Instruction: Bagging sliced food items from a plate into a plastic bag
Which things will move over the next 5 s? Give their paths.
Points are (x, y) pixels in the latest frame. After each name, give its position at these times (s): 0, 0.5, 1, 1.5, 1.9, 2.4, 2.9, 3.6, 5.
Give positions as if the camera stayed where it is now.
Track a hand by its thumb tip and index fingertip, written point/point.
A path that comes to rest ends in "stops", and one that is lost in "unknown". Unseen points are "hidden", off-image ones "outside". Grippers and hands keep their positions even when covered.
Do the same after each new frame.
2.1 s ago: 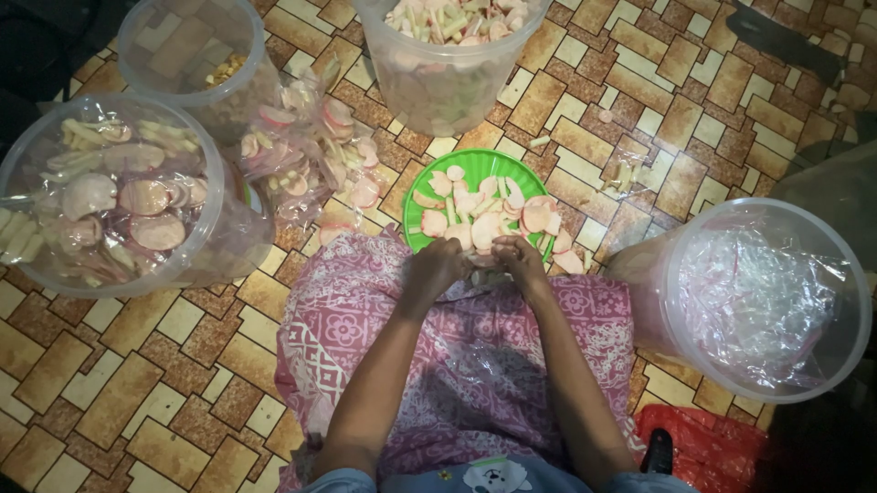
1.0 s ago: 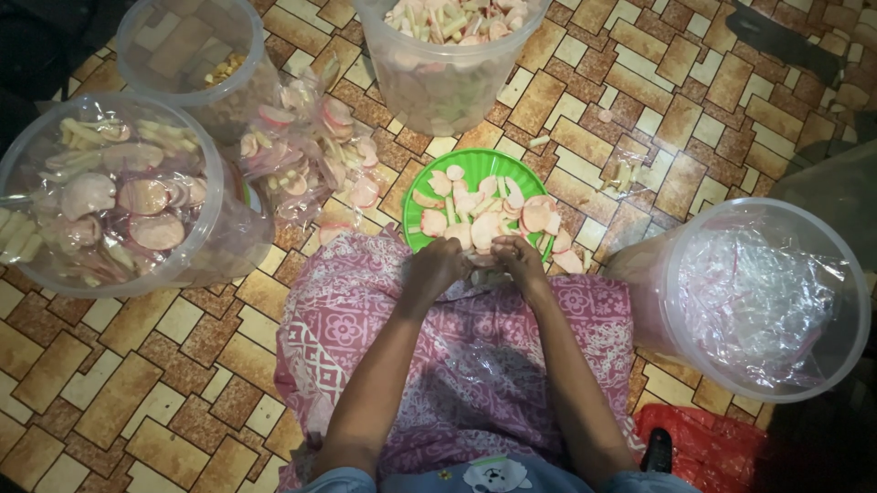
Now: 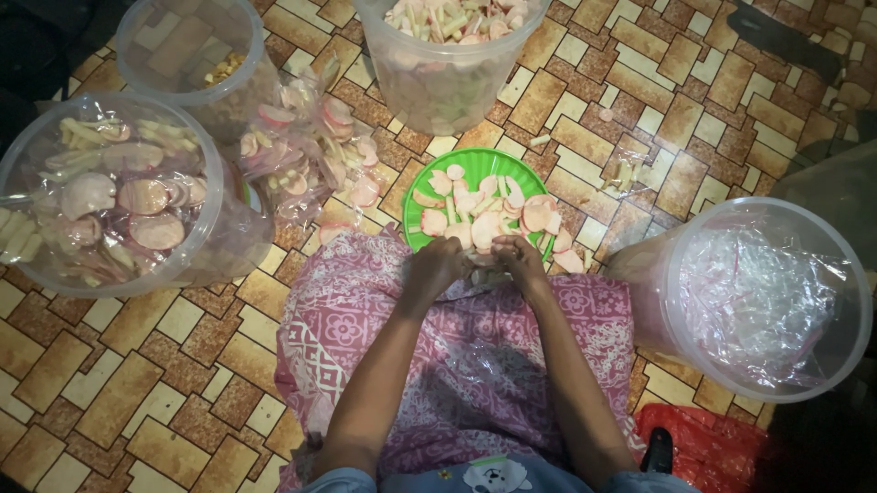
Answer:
small clear plastic bag filled with food slices: (482, 267) (481, 269) (477, 219) (467, 231) (475, 268) (475, 268) hidden hidden hidden
small clear plastic bag: (481, 366) (481, 366) (481, 366) (481, 366) (444, 386) (448, 400) (485, 294) (478, 288) (470, 283)
left hand: (461, 259)/(456, 255) (459, 256)/(453, 249) (438, 211)/(439, 196) (433, 203)/(433, 191) (442, 243)/(441, 232) (449, 262)/(451, 253) (483, 296)/(472, 261) (465, 261)/(468, 252) (448, 240)/(450, 238)
right hand: (499, 248)/(499, 238) (496, 248)/(500, 238) (521, 221)/(524, 201) (504, 259)/(503, 234) (454, 394)/(454, 359) (454, 404)/(457, 359) (481, 288)/(499, 260) (496, 266)/(498, 258) (489, 271)/(489, 262)

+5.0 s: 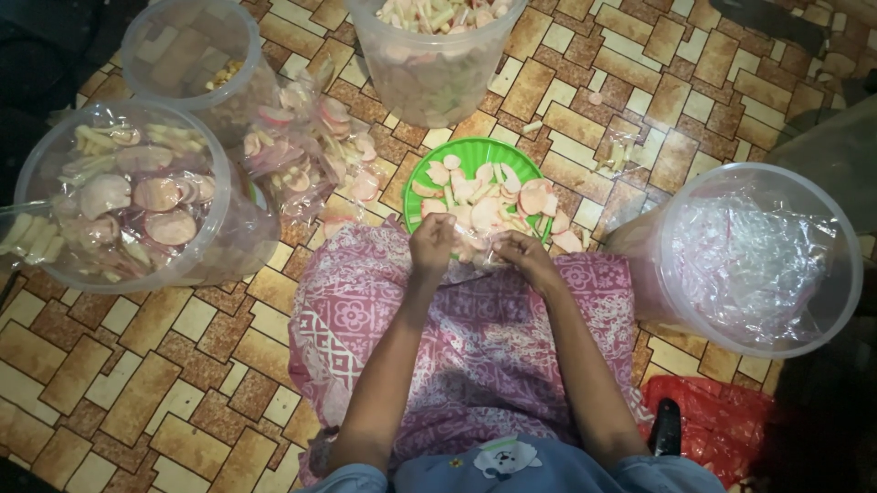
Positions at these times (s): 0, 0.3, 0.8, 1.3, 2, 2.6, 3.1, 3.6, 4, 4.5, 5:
left hand: (452, 220)/(453, 218) (460, 224)/(454, 214) (453, 222)/(439, 207) (487, 245)/(483, 236) (491, 249)/(490, 241) (488, 246)/(488, 239) (489, 248)/(490, 241) (491, 248)/(487, 244) (486, 243)/(474, 245) (476, 238)/(478, 230) (476, 234)/(473, 221)
right hand: (493, 246)/(492, 237) (502, 236)/(500, 233) (508, 234)/(507, 231) (490, 249)/(494, 245) (488, 253)/(491, 253) (486, 252)/(486, 245) (485, 252)/(486, 247) (490, 249)/(490, 244) (490, 245)/(489, 246) (494, 242)/(499, 232) (493, 249)/(501, 229)

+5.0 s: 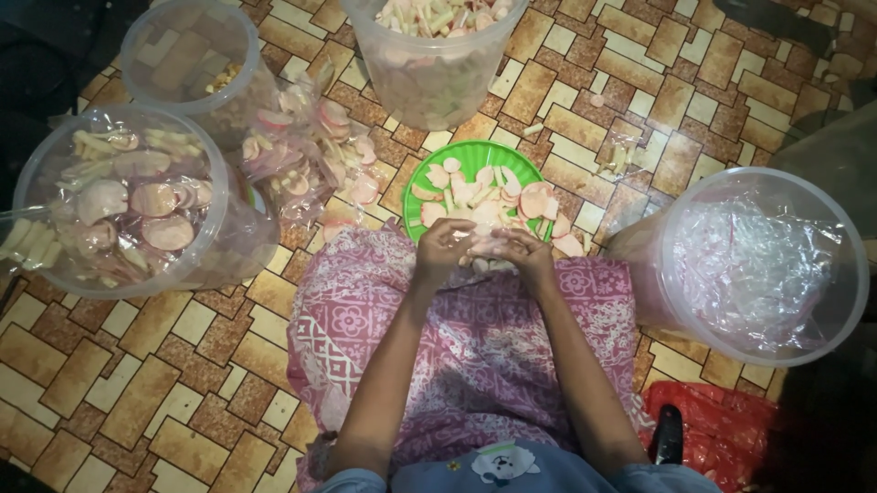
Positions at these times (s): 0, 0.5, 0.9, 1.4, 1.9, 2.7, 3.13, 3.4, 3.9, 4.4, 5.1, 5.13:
left hand: (475, 238)/(472, 224) (487, 252)/(482, 233) (485, 250)/(483, 236) (487, 254)/(486, 238) (480, 247)/(481, 239) (485, 250)/(484, 242) (473, 238)/(473, 234) stops
right hand: (492, 252)/(500, 232) (491, 255)/(488, 245) (492, 255)/(489, 246) (493, 256)/(491, 245) (490, 253)/(490, 252) (489, 255)/(487, 249) (498, 241)/(497, 226) (500, 239)/(499, 226) (501, 253)/(507, 228) (491, 261)/(495, 234) (489, 258)/(490, 242) (489, 257)/(490, 241)

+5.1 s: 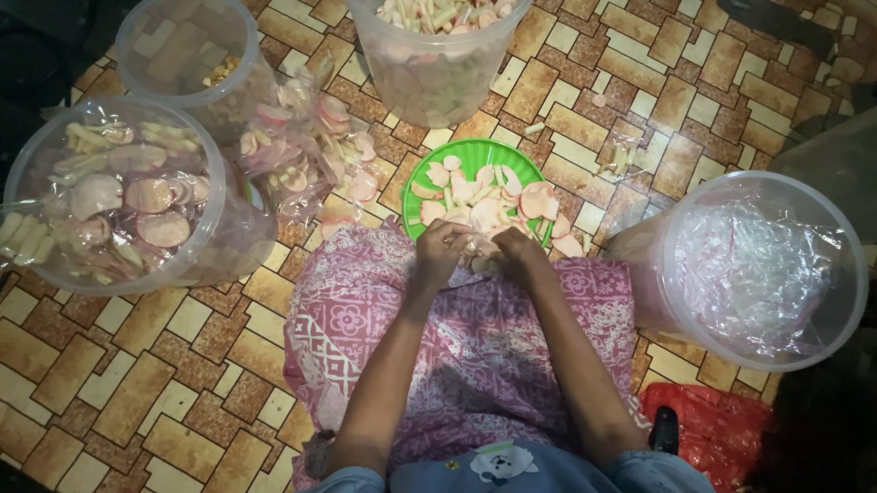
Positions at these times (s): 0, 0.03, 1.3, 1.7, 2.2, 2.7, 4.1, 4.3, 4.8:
small clear plastic bag: (478, 249) (478, 249) (474, 255) (478, 248) (477, 248) (477, 247) (478, 246) (483, 236) (479, 192)
left hand: (473, 238)/(472, 230) (473, 237)/(472, 230) (470, 236)/(470, 229) (471, 235)/(469, 228) (470, 235)/(470, 228) (470, 236)/(470, 229) (470, 235)/(469, 228) (459, 220)/(459, 215) (452, 177)/(450, 170)
right hand: (489, 257)/(490, 241) (489, 257)/(490, 240) (483, 249)/(483, 237) (497, 240)/(504, 221) (498, 248)/(498, 227) (495, 248)/(500, 238) (494, 243)/(496, 229) (510, 220)/(515, 211) (512, 164)/(518, 153)

